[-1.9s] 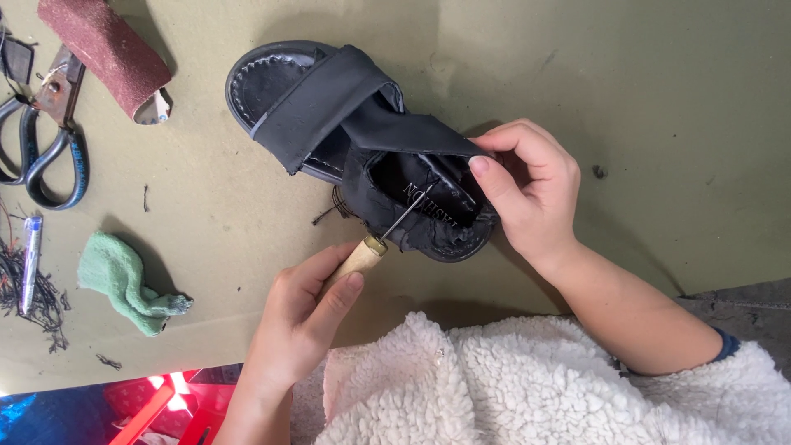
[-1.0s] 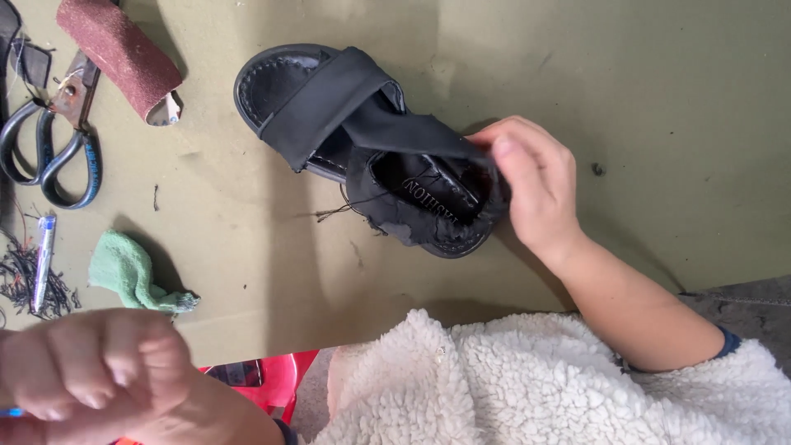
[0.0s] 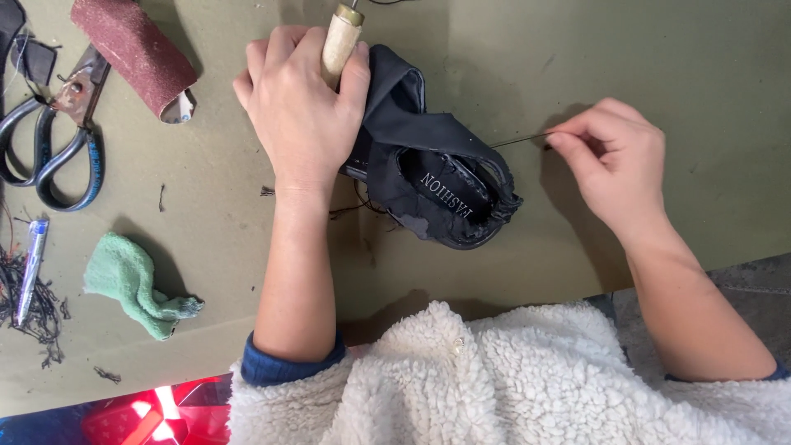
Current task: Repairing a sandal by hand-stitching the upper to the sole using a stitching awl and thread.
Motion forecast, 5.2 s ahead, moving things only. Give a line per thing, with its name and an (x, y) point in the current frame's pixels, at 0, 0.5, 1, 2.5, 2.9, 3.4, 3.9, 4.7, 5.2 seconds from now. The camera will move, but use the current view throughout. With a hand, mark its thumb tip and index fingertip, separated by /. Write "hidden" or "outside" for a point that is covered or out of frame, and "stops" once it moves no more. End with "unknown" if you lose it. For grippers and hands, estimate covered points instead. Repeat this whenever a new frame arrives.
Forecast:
black sandal: (402, 148) (397, 156) (354, 198) (358, 178) (352, 185) (349, 183) (348, 183) (391, 93) (390, 96)
wooden-handled stitching awl: (349, 19) (312, 49) (225, 152) (247, 216) (357, 291) (357, 293) (365, 290) (420, 256) (434, 234)
black stitching thread: (519, 140) (531, 149) (486, 245) hidden hidden (281, 206) (288, 209) (364, 191) (367, 174)
left hand: (361, 46)/(340, 64) (336, 64)/(327, 46) (261, 147)/(279, 110) (279, 202)/(274, 174) (386, 279)/(379, 268) (385, 274)/(369, 297) (380, 277)/(370, 297) (410, 249)/(410, 223) (448, 220)/(431, 230)
right hand: (551, 131)/(553, 138) (592, 129)/(600, 158) (615, 227)/(618, 238) (421, 278)/(434, 186) (417, 287)/(431, 199) (415, 284)/(430, 196) (418, 281)/(433, 196) (462, 185)/(482, 105) (468, 181)/(481, 106)

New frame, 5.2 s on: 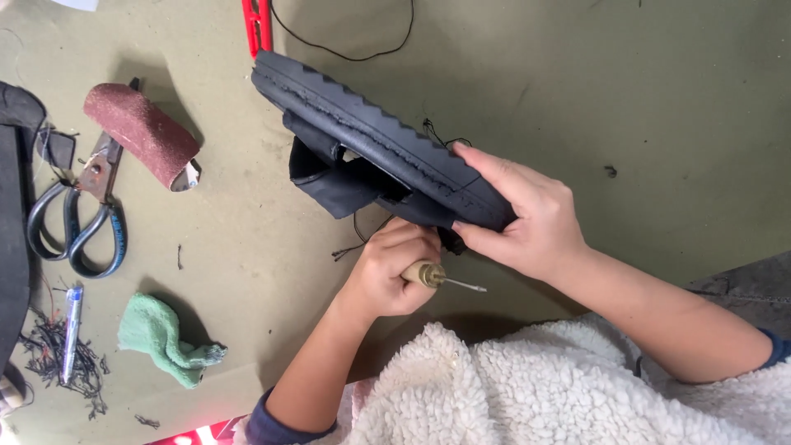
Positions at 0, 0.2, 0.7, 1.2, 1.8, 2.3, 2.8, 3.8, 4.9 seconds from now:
black sandal: (378, 146) (378, 145) (377, 150) (380, 139) (356, 219) (356, 219) (356, 219) (360, 213) (369, 211)
wooden-handled stitching awl: (431, 274) (442, 258) (445, 255) (443, 272) (199, 288) (147, 330) (177, 315) (372, 306) (407, 279)
black stitching thread: (358, 235) (357, 235) (356, 234) (353, 235) (321, 258) (476, 190) (521, 162) stops
left hand: (443, 261)/(429, 270) (432, 248)/(431, 256) (429, 255)/(423, 265) (424, 268)/(428, 282) (275, 313)/(283, 310) (222, 338)/(229, 336) (212, 316)/(208, 302) (371, 332)/(355, 314) (408, 298)/(374, 331)
right hand: (460, 219)/(462, 152) (463, 216)/(461, 152) (459, 223)/(458, 165) (458, 220)/(464, 147) (440, 204)/(429, 208) (546, 174)/(538, 182) (574, 215)/(587, 178) (448, 265)/(445, 210) (470, 259)/(479, 187)

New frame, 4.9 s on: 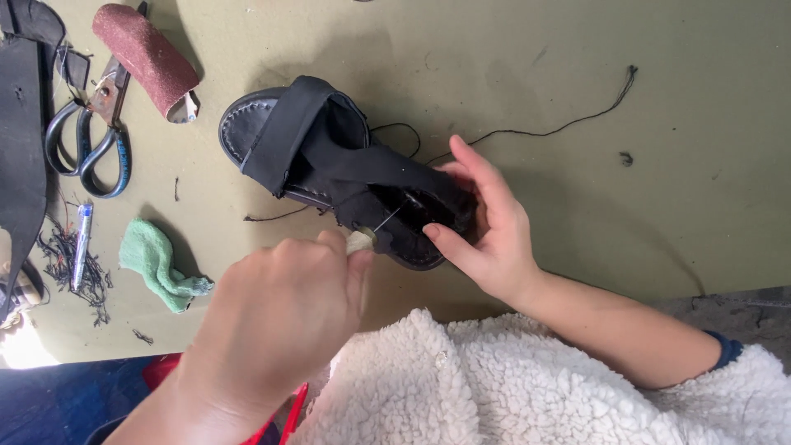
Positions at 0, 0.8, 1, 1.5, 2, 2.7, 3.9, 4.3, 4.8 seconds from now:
black sandal: (346, 167) (330, 176) (328, 175) (324, 173) (324, 169) (330, 186) (328, 190) (329, 188) (331, 184)
wooden-handled stitching awl: (363, 239) (350, 262) (351, 268) (361, 262) (356, 259) (357, 278) (364, 288) (364, 282) (363, 276)
left hand: (360, 257)/(322, 284) (350, 279)/(312, 293) (351, 283)/(316, 294) (362, 281)/(325, 294) (357, 276)/(328, 284) (344, 292)/(358, 285) (360, 307)/(356, 282) (360, 300)/(360, 275) (361, 291)/(361, 266)
right hand: (431, 227)/(452, 152) (404, 265)/(392, 254) (406, 260)/(392, 252) (407, 261)/(391, 255) (413, 256)/(402, 250) (393, 258)/(410, 188) (387, 265)/(403, 193) (387, 266)/(399, 191) (388, 261)/(401, 187)

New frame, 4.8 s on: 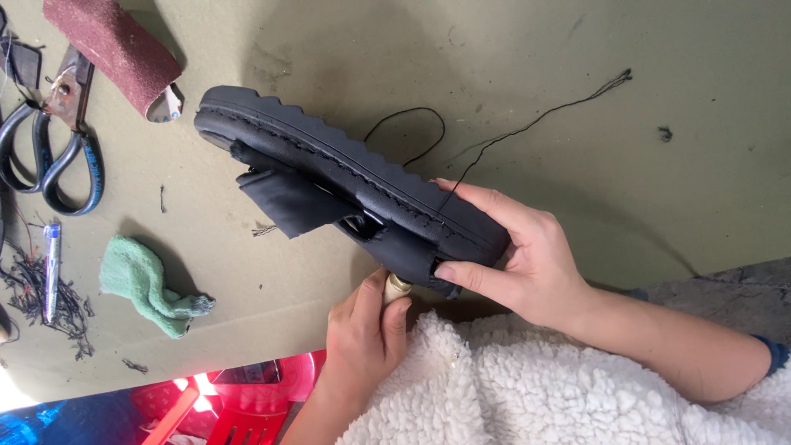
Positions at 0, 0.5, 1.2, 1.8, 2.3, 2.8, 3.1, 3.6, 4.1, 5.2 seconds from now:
wooden-handled stitching awl: (397, 286) (398, 288) (390, 284) (396, 282) (402, 276) (403, 269) (403, 270) (407, 266) stops
black stitching thread: (525, 127) (525, 127) (525, 127) (525, 127) (525, 127) (549, 112) (482, 170) (484, 127) (464, 163) (472, 185)
left hand: (399, 304)/(390, 274) (397, 305)/(396, 288) (394, 301)/(392, 280) (404, 294)/(395, 274) (414, 282)/(403, 280) (411, 279)/(405, 273) (412, 277)/(400, 267) (417, 269)/(395, 258) stops
right hand: (437, 271)/(442, 186) (438, 263)/(446, 187) (436, 268)/(442, 189) (437, 270)/(443, 188) (441, 269)/(444, 186) (472, 188)/(436, 145) (512, 163)/(516, 175) (532, 91)/(542, 112) (488, 161)/(484, 157) (487, 200)/(482, 203)

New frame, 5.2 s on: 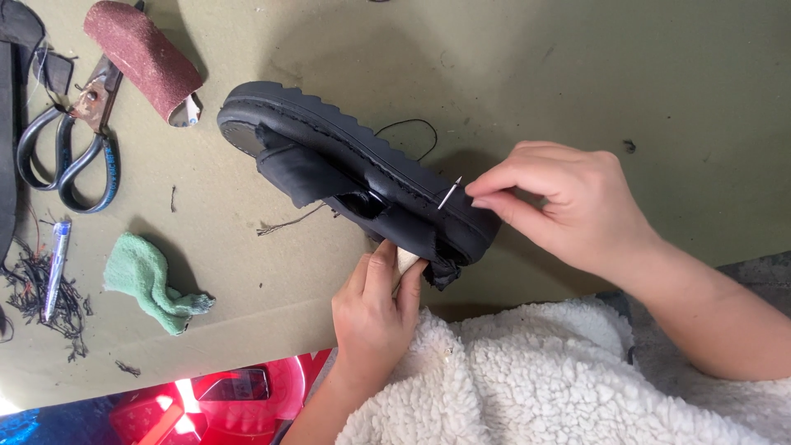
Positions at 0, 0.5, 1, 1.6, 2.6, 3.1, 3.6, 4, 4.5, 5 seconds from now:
black sandal: (356, 177) (356, 176) (359, 170) (332, 172) (336, 168) (335, 166) (338, 158) stops
wooden-handled stitching awl: (407, 257) (407, 254) (409, 250) (388, 244) (384, 246) (378, 243) (374, 237) (372, 235) (380, 232) (384, 229)
black stitching thread: (463, 185) (459, 179) (463, 180) (422, 156) (305, 223) stops
left hand: (414, 262)/(393, 246) (416, 262)/(395, 246) (405, 267)/(405, 246) (387, 259)/(383, 237) (384, 275)/(372, 247) (381, 266)/(363, 236) (377, 260)/(357, 232) (371, 258)/(364, 240) (383, 252)/(378, 235) (383, 255)/(380, 231)
right hand: (476, 193)/(472, 194) (495, 188)/(469, 190) (490, 216)/(471, 194) (432, 209)/(434, 167) (432, 216)/(438, 176) (429, 214)/(434, 173) (428, 210)/(430, 165) (429, 210)/(426, 167) (432, 208)/(426, 166) (431, 204)/(438, 164)

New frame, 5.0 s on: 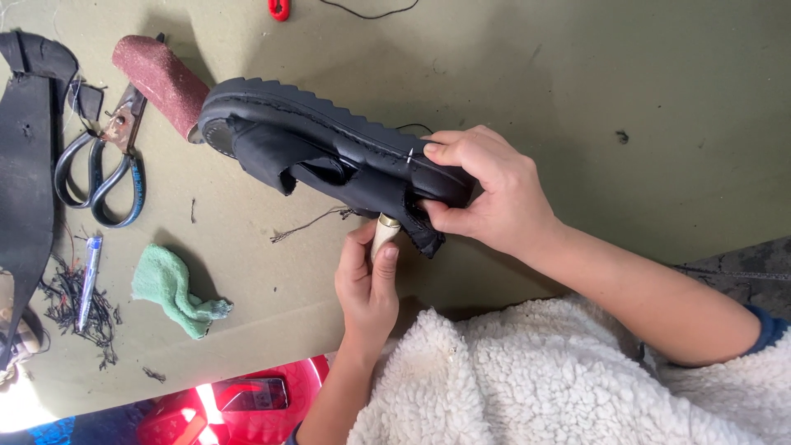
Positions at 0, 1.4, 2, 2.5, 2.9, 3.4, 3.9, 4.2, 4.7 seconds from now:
black sandal: (336, 155) (344, 144) (349, 133) (356, 129) (357, 129) (351, 131) stops
wooden-handled stitching awl: (388, 225) (384, 252) (373, 235) (388, 247) (383, 249) (379, 235) (375, 221) stops
black stitching thread: (308, 225) (308, 225) (308, 225) (308, 225) (308, 225) (308, 225) (403, 161) (409, 161) (411, 152)
left hand: (387, 248)/(384, 228) (376, 279)/(386, 262) (371, 264)/(366, 250) (386, 277)/(378, 262) (386, 279)/(374, 262) (383, 265)/(370, 246) (376, 250)/(361, 229) stops
right hand: (430, 198)/(433, 159) (436, 179)/(439, 139) (427, 185)/(433, 128) (448, 162)/(463, 98) (448, 146)/(438, 131) (427, 164)/(420, 153) (415, 164)/(412, 160) (422, 154)/(422, 157) (422, 147)/(422, 150)

